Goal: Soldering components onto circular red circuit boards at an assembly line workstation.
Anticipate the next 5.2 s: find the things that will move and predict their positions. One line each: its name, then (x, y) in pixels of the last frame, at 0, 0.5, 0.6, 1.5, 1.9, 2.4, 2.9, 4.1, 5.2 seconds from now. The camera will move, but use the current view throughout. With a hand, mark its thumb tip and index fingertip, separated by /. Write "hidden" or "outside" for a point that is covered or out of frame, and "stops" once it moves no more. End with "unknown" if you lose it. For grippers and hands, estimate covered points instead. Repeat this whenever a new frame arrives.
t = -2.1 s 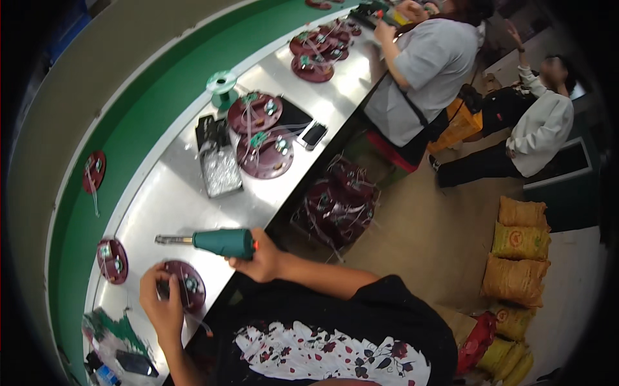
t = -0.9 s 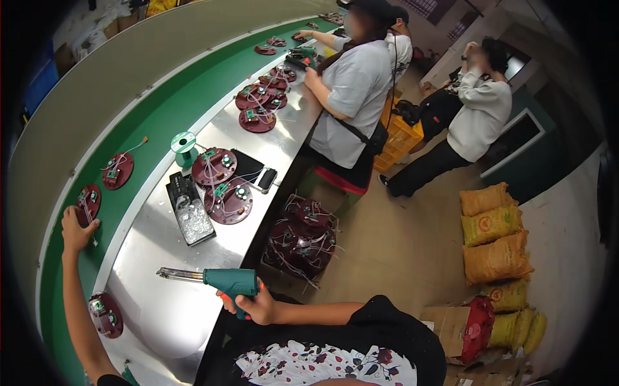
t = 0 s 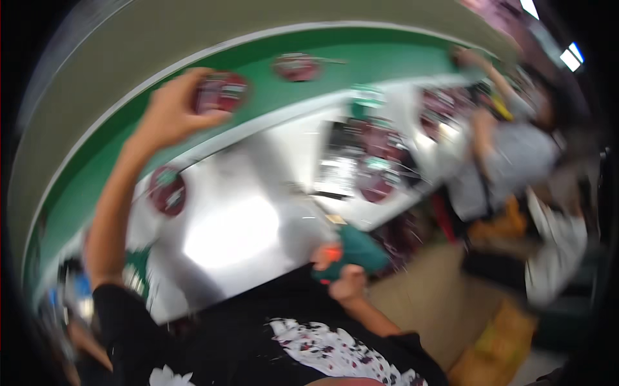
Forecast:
green soldering gun: (356, 251) (324, 231) (313, 229) (307, 225) (311, 227) (316, 252) (308, 255) (324, 244) (316, 246)
red circular board with wires: (220, 94) (232, 250) (233, 249) (233, 249) (233, 249) (233, 249) (233, 249) (229, 248) (235, 252)
short green wire: hidden hidden hidden hidden (150, 252) (214, 236) (219, 230) hidden hidden
left hand: (222, 120)/(213, 81) (244, 278)/(210, 248) (204, 273)/(178, 254) (152, 261)/(149, 259) (152, 257)/(150, 256) (215, 240)/(205, 231) (220, 235)/(211, 230) (209, 249)/(202, 241) (235, 236)/(228, 239)
right hand: (358, 272)/(323, 254) (337, 249)/(303, 233) (325, 248)/(294, 234) (318, 239)/(289, 231) (319, 243)/(292, 231) (318, 278)/(302, 247) (306, 281)/(296, 246) (327, 268)/(306, 245) (317, 270)/(301, 244)

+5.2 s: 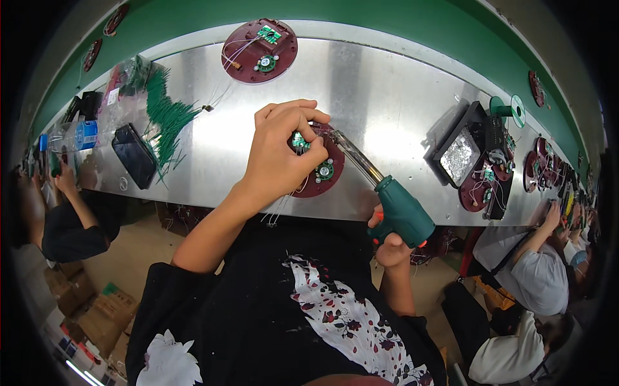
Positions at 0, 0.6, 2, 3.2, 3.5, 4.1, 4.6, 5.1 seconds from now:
green soldering gun: (401, 210) (399, 210) (418, 164) (421, 183) (425, 182) (433, 187) (434, 185) (436, 182)
red circular board with wires: (310, 162) (310, 162) (310, 162) (310, 162) (295, 153) outside outside outside
red circular board with wires: hidden hidden hidden (126, 32) (126, 32) (126, 32) (126, 32) (159, 19)
left hand: (317, 144)/(309, 143) (316, 145)/(308, 144) (293, 77)/(282, 83) (304, 128)/(295, 126) (299, 168)/(295, 131) outside outside (179, 7)/outside
right hand: (392, 240)/(381, 196) (389, 238)/(379, 198) (406, 180)/(379, 176) (428, 202)/(394, 169) (435, 204)/(404, 168) (442, 208)/(405, 179) (447, 208)/(409, 181) (448, 204)/(410, 175)

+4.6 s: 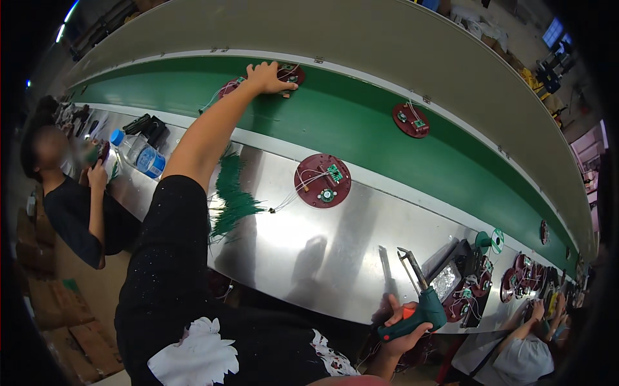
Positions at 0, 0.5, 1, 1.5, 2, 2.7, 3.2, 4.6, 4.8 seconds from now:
green soldering gun: (427, 309) (429, 306) (422, 301) (427, 307) (430, 306) (434, 302) (442, 313) (435, 314) (436, 312)
red circular board with wires: (288, 75) (262, 81) (296, 73) (403, 199) (403, 216) stops
red circular board with wires: (230, 90) (249, 96) (284, 85) (381, 208) (381, 216) stops
left hand: (296, 91)/(275, 66) (264, 92)/(252, 66) (295, 95)/(290, 62) (379, 217)/(407, 172) (373, 297)/(403, 264) (328, 313)/(340, 290) (398, 336)/(419, 312) (403, 327)/(411, 310) (402, 326)/(410, 308)
right hand: (434, 326)/(407, 305) (435, 323)/(409, 301) (426, 315)/(405, 296) (428, 320)/(409, 297) (430, 320)/(411, 296) (438, 313)/(411, 297) (446, 318)/(424, 301) (333, 370)/(345, 359) (327, 367)/(341, 357)

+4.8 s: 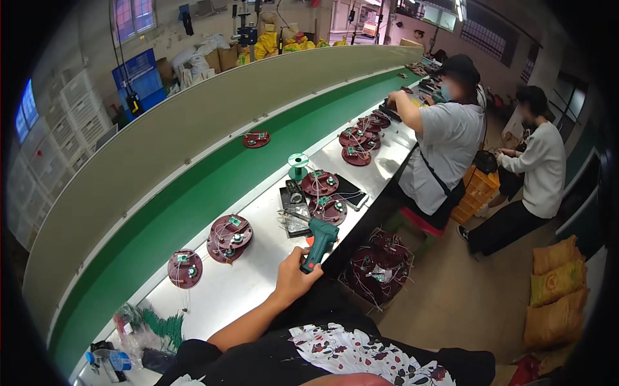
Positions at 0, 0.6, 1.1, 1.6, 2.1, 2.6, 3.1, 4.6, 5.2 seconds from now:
green soldering gun: (322, 234) (319, 236) (316, 234) (317, 233) (314, 232) (309, 228) (303, 222) (320, 232) (324, 228)
left hand: (320, 266)/(307, 255) (312, 263)/(302, 252) (307, 260)/(300, 251) (308, 260)/(300, 251) (307, 260)/(298, 250) (299, 258)/(291, 248) (290, 252)/(282, 242) (324, 265)/(310, 251) (329, 263)/(313, 247)
right hand: (366, 336)/(361, 322) (361, 352)/(361, 335) (355, 357)/(361, 340) (350, 339)/(352, 319) (357, 339)/(360, 322) (354, 296)/(361, 292) (316, 293)/(329, 282) (382, 164)/(372, 156) (361, 144)/(354, 142)

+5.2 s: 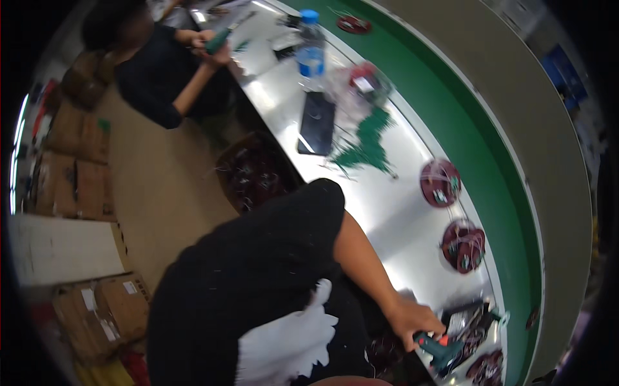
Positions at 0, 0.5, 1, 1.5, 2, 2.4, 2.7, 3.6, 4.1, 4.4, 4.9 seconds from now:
green soldering gun: (443, 353) hidden hidden hidden (441, 336) (446, 337) (448, 340) (440, 338) (447, 338) (447, 341) (442, 326)
red circular board with wires: (354, 24) (354, 24) (354, 24) (354, 24) (354, 24) (354, 24) (354, 24) (354, 24) (417, 76) (453, 182) (401, 237)
left hand: (408, 348)/(429, 336) (421, 349)/(434, 337) (427, 342)/(438, 335) (429, 341)/(436, 336) (416, 347)/(434, 335) (414, 341)/(434, 328) (415, 341)/(432, 329) (444, 117)/(453, 89) (425, 91)/(428, 73) (453, 223)/(464, 180) (413, 253)/(407, 223)
right hand: (484, 366)/(489, 360) (489, 326)/(492, 319) (486, 335)/(487, 330) (486, 351)/(482, 348) outside (468, 380)/(460, 365) (416, 353)/(400, 351) (432, 332)/(439, 321) (440, 331)/(444, 319) (444, 332)/(443, 318) (437, 323)/(436, 307)

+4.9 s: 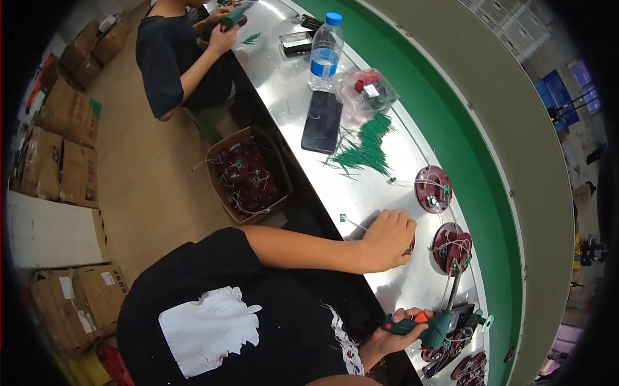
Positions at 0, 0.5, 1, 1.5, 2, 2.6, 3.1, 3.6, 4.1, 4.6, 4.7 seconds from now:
green soldering gun: (434, 328) (426, 323) (424, 317) (421, 310) (422, 306) (400, 313) (399, 314) (404, 316) (409, 318) (411, 322) (411, 323)
red circular board with wires: (398, 241) (385, 244) (385, 244) (385, 244) (385, 244) (385, 244) (385, 244) (385, 244) (388, 244) (394, 247) (393, 247)
short green wire: hidden hidden hidden (392, 184) (403, 237) (408, 241) (409, 240) (410, 241) hidden hidden hidden
left hand: (406, 258)/(402, 229) (372, 163)/(374, 159) (374, 162)/(376, 159) (386, 190)/(389, 187) (400, 241)/(406, 233) (402, 243)/(410, 238) (404, 241)/(410, 235) (404, 241)/(412, 237) (392, 238)/(397, 231) (414, 245)/(416, 242) (413, 247)/(414, 243)
right hand: (430, 325)/(428, 310) (416, 321)/(416, 306) (415, 314)/(415, 301) (412, 308)/(409, 294) (414, 308)/(410, 287) (390, 315)/(392, 299) (389, 313)/(385, 304) (391, 317)/(393, 301) (398, 321)/(398, 303) (404, 329)/(396, 306) (403, 330)/(396, 306)

